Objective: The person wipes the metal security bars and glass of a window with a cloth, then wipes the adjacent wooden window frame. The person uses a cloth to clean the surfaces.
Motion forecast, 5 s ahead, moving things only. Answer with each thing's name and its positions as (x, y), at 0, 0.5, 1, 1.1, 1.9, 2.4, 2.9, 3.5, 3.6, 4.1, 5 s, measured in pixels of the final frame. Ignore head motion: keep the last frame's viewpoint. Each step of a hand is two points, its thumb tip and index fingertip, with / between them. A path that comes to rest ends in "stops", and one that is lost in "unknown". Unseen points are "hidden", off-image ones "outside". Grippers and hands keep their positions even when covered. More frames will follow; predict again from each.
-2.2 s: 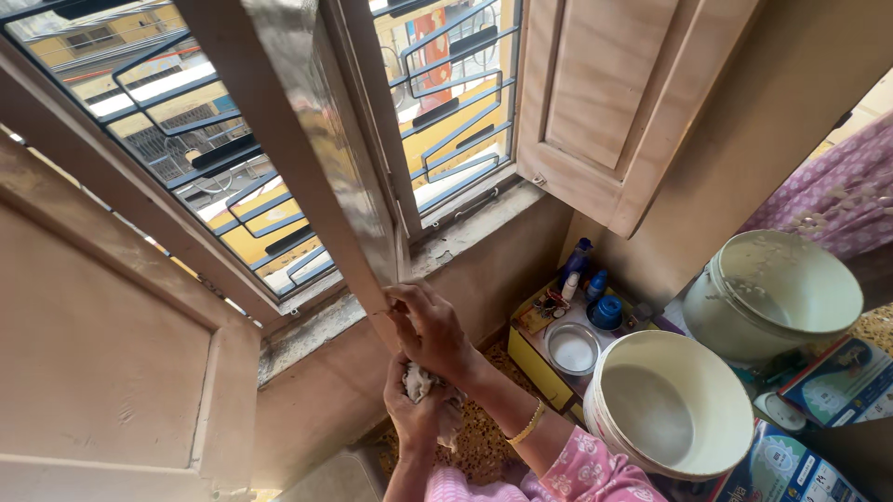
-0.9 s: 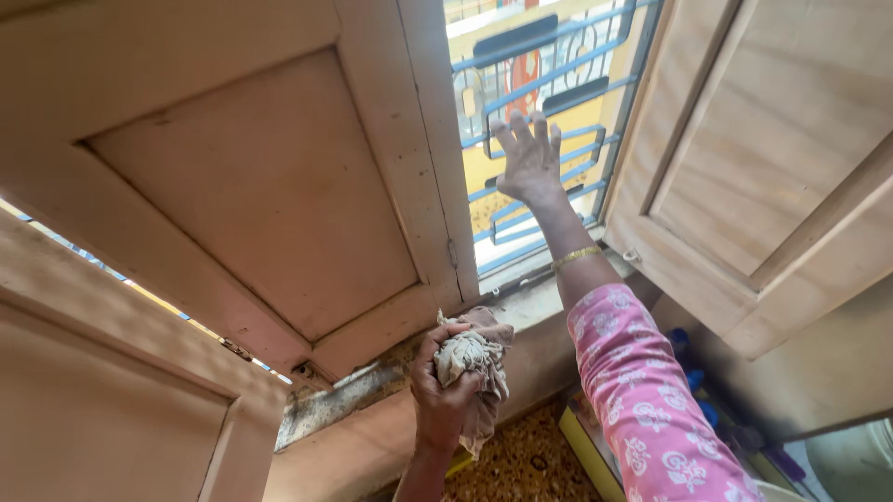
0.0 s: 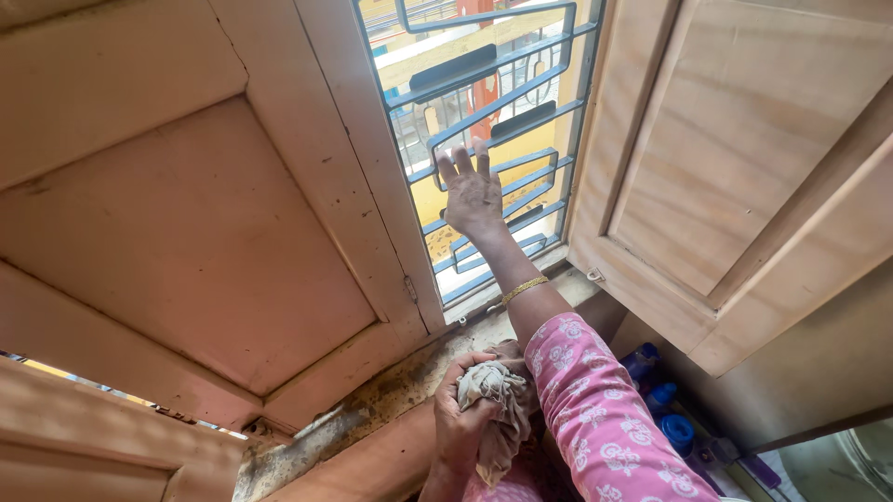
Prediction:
light grey-beige cloth: (493, 397) (521, 405) (462, 461) (457, 450) (450, 390) (523, 471) outside outside outside outside outside
small brown cloth: hidden hidden (480, 423) (473, 410) (474, 342) (566, 460) outside (632, 498) (626, 488) (617, 490) (624, 485)
left hand: (495, 401)/(491, 359) (527, 417)/(528, 376) (458, 464)/(455, 418) (449, 462)/(446, 415) (435, 400)/(445, 348) (512, 450)/(531, 417) outside outside outside (545, 501)/outside (577, 491)/(579, 485)
right hand: (460, 200)/(440, 156) (464, 208)/(445, 172) (455, 197)/(435, 162) (459, 196)/(436, 164) (461, 258)/(469, 210) (582, 456)/(565, 438) outside outside/(645, 494) (626, 492)/(640, 482) (611, 478)/(617, 465) (608, 486)/(617, 474)

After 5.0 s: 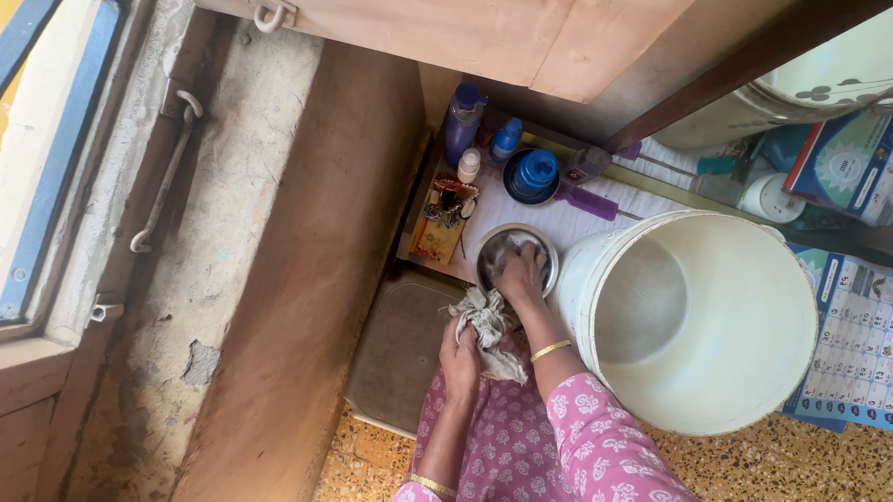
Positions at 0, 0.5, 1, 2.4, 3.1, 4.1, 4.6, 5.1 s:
light grey-beige cloth: (487, 332) (499, 338) (522, 328) (569, 387) outside hidden hidden hidden
small brown cloth: (513, 259) (515, 260) (508, 274) (541, 285) (427, 474) hidden hidden hidden
left hand: (468, 329)/(468, 316) (490, 326)/(491, 329) (542, 333)/(510, 308) (601, 408)/(566, 374) outside unknown
right hand: (499, 273)/(502, 252) (498, 277)/(500, 249) (511, 260)/(512, 251) (542, 252)/(537, 252) outside/(418, 401) unknown

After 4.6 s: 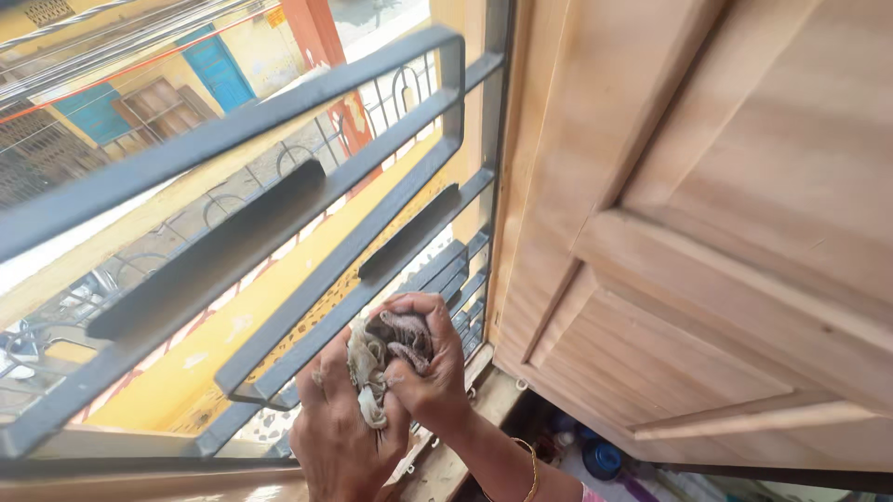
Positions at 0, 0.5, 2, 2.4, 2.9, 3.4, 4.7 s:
left hand: (394, 384)/(339, 325) (399, 388)/(355, 335) unknown

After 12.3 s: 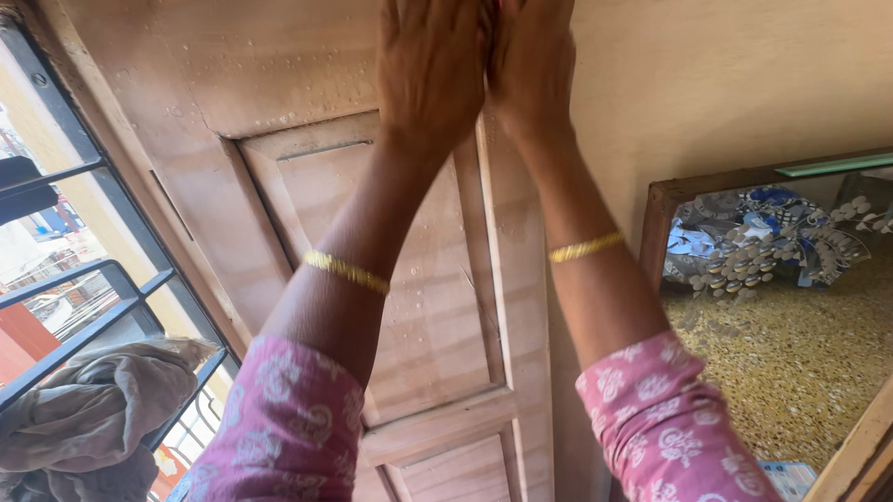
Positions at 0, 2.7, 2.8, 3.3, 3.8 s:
small brown cloth: hidden (360, 78) (260, 52) outside outside
left hand: (479, 42)/outside (429, 187)/(379, 107) (363, 152)/(281, 71) (142, 77)/outside (192, 10)/outside

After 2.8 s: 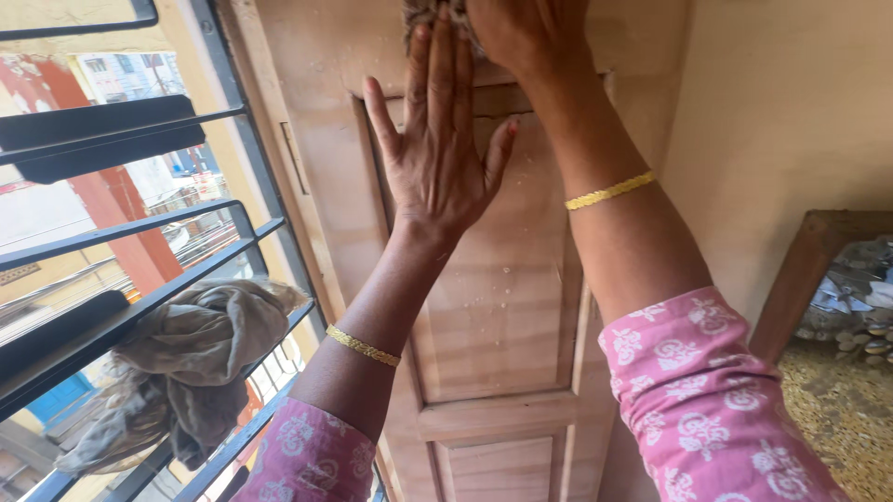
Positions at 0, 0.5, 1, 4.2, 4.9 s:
small brown cloth: (444, 20) outside outside (165, 5) (249, 128)
left hand: (510, 121)/(456, 38) (350, 35)/outside outside (190, 18)/outside (285, 179)/(246, 172)

